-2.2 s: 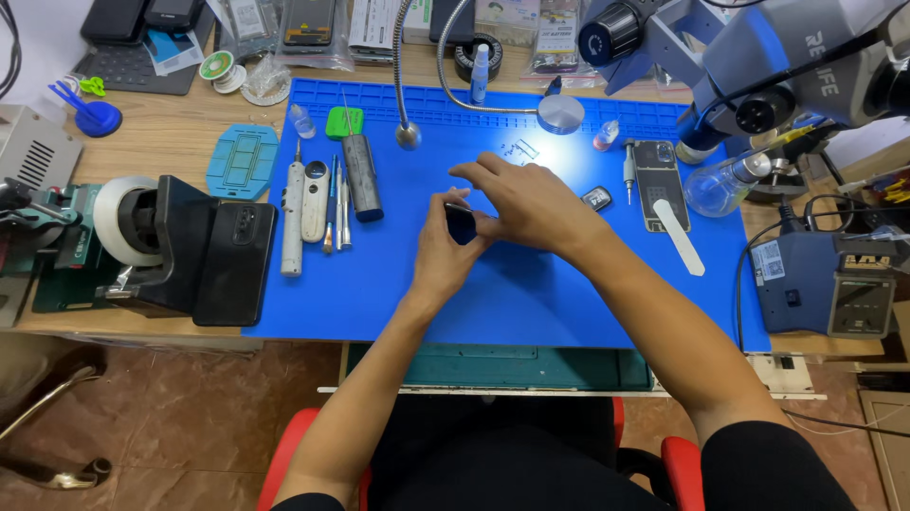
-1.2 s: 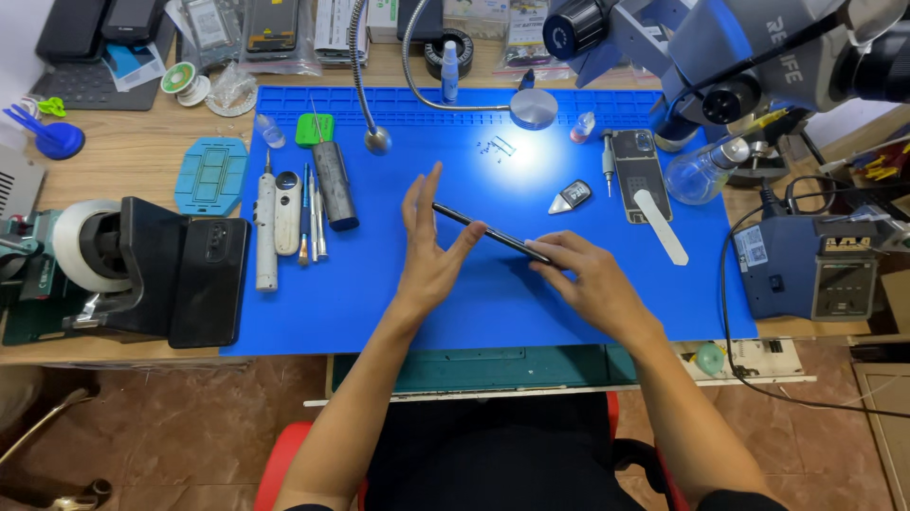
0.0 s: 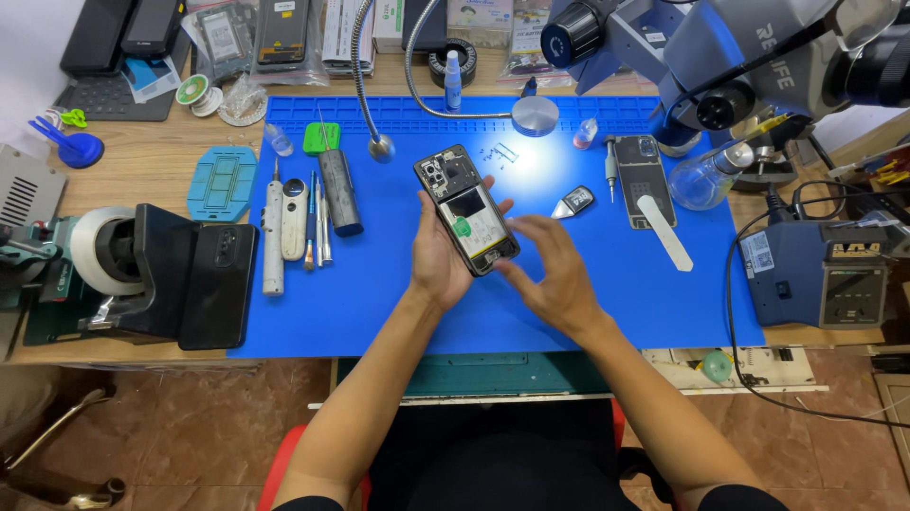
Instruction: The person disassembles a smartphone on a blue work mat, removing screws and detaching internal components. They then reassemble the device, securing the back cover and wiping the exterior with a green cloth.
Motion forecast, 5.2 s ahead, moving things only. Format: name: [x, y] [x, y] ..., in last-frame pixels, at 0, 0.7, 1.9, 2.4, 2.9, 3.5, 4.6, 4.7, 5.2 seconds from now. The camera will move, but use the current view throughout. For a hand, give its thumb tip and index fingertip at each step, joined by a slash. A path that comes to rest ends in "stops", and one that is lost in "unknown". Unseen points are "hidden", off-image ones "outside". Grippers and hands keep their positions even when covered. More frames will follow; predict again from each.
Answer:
opened smartphone: [466, 210] [469, 211] [513, 212] [502, 212] [497, 213] [502, 219] [506, 201] [512, 196] [514, 180]
black phone midframe: [466, 210] [469, 211] [517, 212] [505, 218] [502, 220] [502, 231] [501, 208] [513, 200] [516, 182]
metal motherboard cover plate: [455, 176] [460, 176] hidden hidden hidden hidden hidden [494, 165] [506, 144]
left hand: [422, 193]/[466, 169] [489, 214]/[477, 180] [505, 199]/[469, 133] [475, 201]/[472, 155] [455, 199]/[458, 175] [494, 195]/[469, 144] [463, 173]/[454, 152] [457, 171]/[450, 153] [529, 242]/[480, 170]
right hand: [496, 261]/[508, 220] [508, 234]/[512, 232] [519, 242]/[520, 207] [495, 253]/[524, 200] [493, 258]/[518, 200] [513, 237]/[508, 196] [524, 208]/[511, 192] [541, 191]/[521, 185] [546, 179]/[517, 184]

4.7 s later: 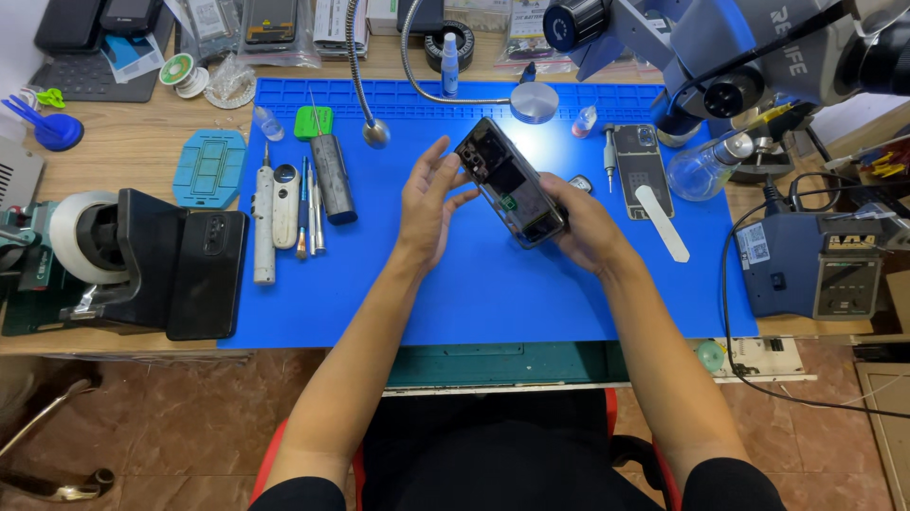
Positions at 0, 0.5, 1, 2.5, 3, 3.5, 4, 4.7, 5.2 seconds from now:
opened smartphone: [510, 183] [513, 166] [487, 201] [446, 197] [448, 198] [457, 202] [460, 205] stops
black phone midframe: [510, 187] [514, 168] [493, 205] [541, 193] [556, 205] [663, 169] [645, 155] stops
white flat strip: [661, 224] [661, 224] [661, 224] [661, 224] [661, 224] [661, 224] [661, 224] [668, 209] [713, 243]
metal motherboard cover plate: [492, 150] [504, 129] [469, 165] [430, 165] [432, 166] [443, 170] [448, 172] stops
left hand: [454, 157]/[447, 138] [527, 230]/[477, 156] [423, 158]/[478, 146] [383, 154]/[440, 146] [384, 154]/[440, 147] [396, 155]/[452, 150] [403, 155]/[457, 153] stops
right hand: [540, 178]/[519, 172] [545, 166]/[515, 170] [520, 195]/[502, 197] [582, 201]/[555, 187] [551, 254]/[585, 200] [638, 213]/[693, 177] [654, 232]/[690, 217] [659, 224]/[678, 217] [720, 252]/[720, 251]

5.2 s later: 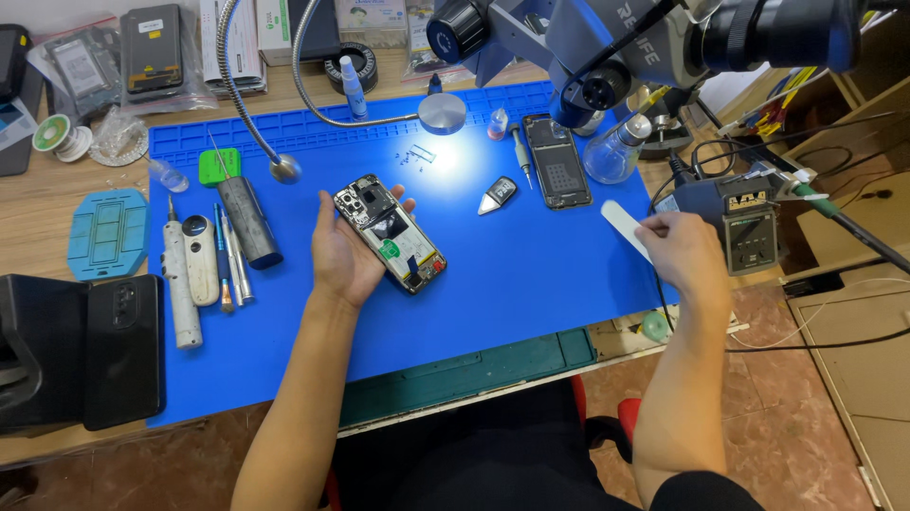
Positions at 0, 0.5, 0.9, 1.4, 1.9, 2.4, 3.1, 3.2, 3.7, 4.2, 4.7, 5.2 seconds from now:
opened smartphone: [390, 233] [392, 236] [395, 234] [402, 234] [419, 222] stops
white flat strip: [628, 229] [526, 146] [524, 162] stops
RF4 pry tool: [498, 194] [498, 194] [486, 176] [499, 166] stops
metal motherboard cover plate: [370, 202] [372, 203] [376, 201] [390, 195] [420, 184] stops
left hand: [323, 190]/[380, 183] [323, 193]/[381, 184] [327, 191]/[385, 182] [328, 185]/[399, 176] [413, 229]/[409, 205] [407, 237]/[407, 204] [415, 220]/[405, 207] [416, 222]/[406, 207] [416, 232]/[408, 208] stops
right hand: [641, 232]/[641, 232] [505, 156]/[529, 154] [486, 185]/[493, 160] [425, 241]/[426, 216] [452, 218]/[447, 213] [448, 223]/[445, 215] [446, 224]/[443, 217] [446, 224]/[443, 218] [457, 194]/[447, 190] [459, 188]/[437, 184] [452, 177]/[436, 183] [431, 180]/[435, 191]

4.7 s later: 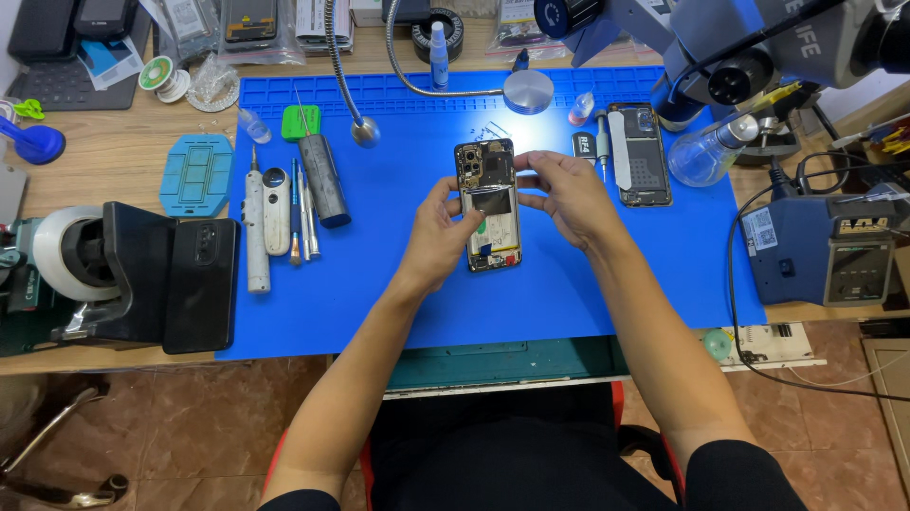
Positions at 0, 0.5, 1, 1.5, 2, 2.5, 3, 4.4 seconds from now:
opened smartphone: [488, 204] [491, 205] [484, 196] [467, 182] [463, 177] [464, 181] [466, 180] [484, 233]
metal motherboard cover plate: [492, 165] [494, 167] [485, 157] [455, 145] [454, 139] [456, 143] [455, 142] [451, 228]
left hand: [487, 210]/[482, 183] [488, 209]/[486, 181] [481, 206]/[474, 177] [457, 183]/[449, 167] [457, 181]/[448, 162] [457, 181]/[451, 164] [455, 180]/[449, 164] [447, 189]/[460, 179]
right hand: [531, 157]/[512, 161] [508, 158]/[509, 170] [513, 159]/[518, 154] [521, 207]/[525, 204] [522, 217]/[515, 218] [507, 222]/[515, 223] [514, 209]/[517, 196] [602, 138]/[617, 136]

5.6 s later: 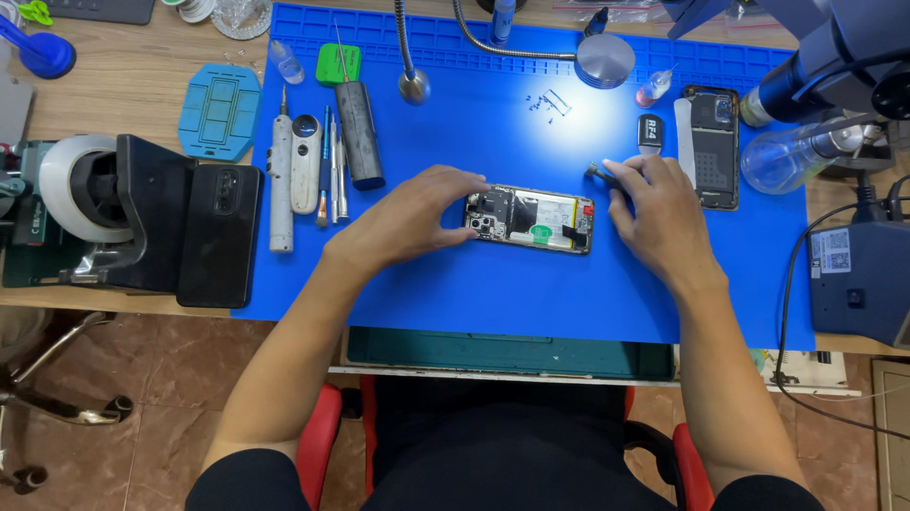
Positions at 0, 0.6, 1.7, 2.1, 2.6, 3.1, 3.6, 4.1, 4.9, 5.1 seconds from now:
opened smartphone: [529, 219] [526, 221] [524, 202] [524, 203] [519, 190] [523, 191] [521, 194] [520, 191] [512, 182] [500, 175]
grey precision screwdriver: [609, 179] [641, 187] stops
metal motherboard cover plate: [492, 207] [495, 209] [540, 160] [541, 160] [532, 148] [535, 147] [534, 151] [529, 152] [533, 180] [605, 146]
left hand: [473, 236]/[489, 190] [478, 253]/[491, 181] [525, 210]/[523, 149] [525, 209]/[525, 149] [518, 197]/[518, 139] [520, 197]/[522, 140] [521, 200]/[518, 144] [528, 204]/[522, 142] [507, 196]/[502, 133] [486, 175]/[498, 128]
right hand: [617, 193]/[605, 166] [537, 250]/[545, 183] [559, 136]/[552, 129] [563, 121]/[556, 128] [584, 142]/[559, 147] [546, 146]/[552, 148] [546, 145]/[550, 152] [545, 155]/[559, 152] [562, 178]/[564, 175] [634, 148]/[641, 152]

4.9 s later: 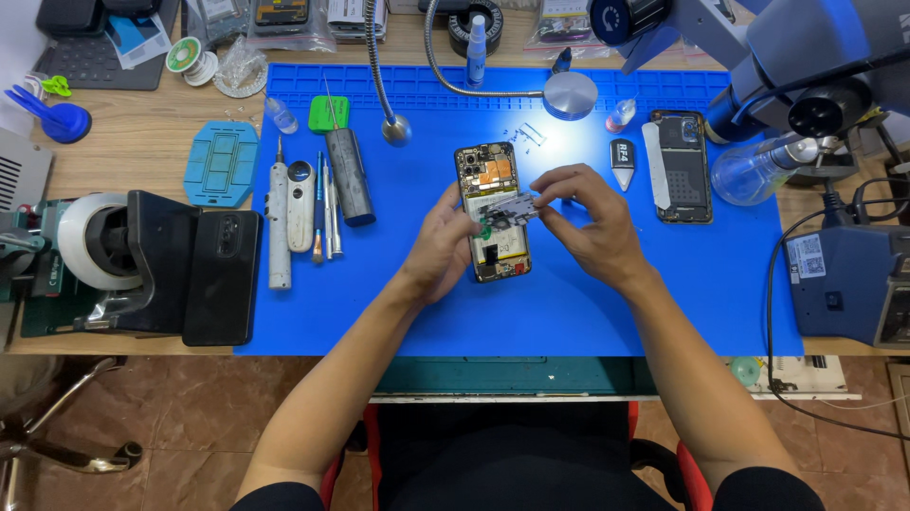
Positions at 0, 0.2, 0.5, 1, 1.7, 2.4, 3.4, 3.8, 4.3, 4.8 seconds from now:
opened smartphone: [493, 212] [481, 206] [480, 203] [488, 202] [491, 208] [493, 213] [481, 208] [480, 205] [506, 224] [516, 233]
grey precision screwdriver: hidden [586, 205] [586, 205] [586, 205] [586, 205] [586, 205] [586, 205] [599, 203] [561, 216] [615, 195]
metal motherboard cover plate: [509, 209] [573, 174] [576, 137] stops
left hand: [487, 225]/[481, 167] [466, 207]/[476, 163] [462, 202]/[472, 158] [486, 220]/[482, 160] [488, 222]/[484, 162] [490, 226]/[484, 169] [481, 222]/[474, 167] [496, 223]/[452, 189] [471, 219]/[436, 181] [527, 266]/[534, 206]
right hand: [536, 205]/[537, 203] [600, 174]/[605, 178] [600, 149]/[601, 149] [548, 165]/[536, 175] [520, 161]/[514, 179] [518, 199]/[511, 182] [581, 154]/[600, 155] [592, 214]/[586, 203] [538, 260]/[549, 205] [593, 199]/[589, 184]

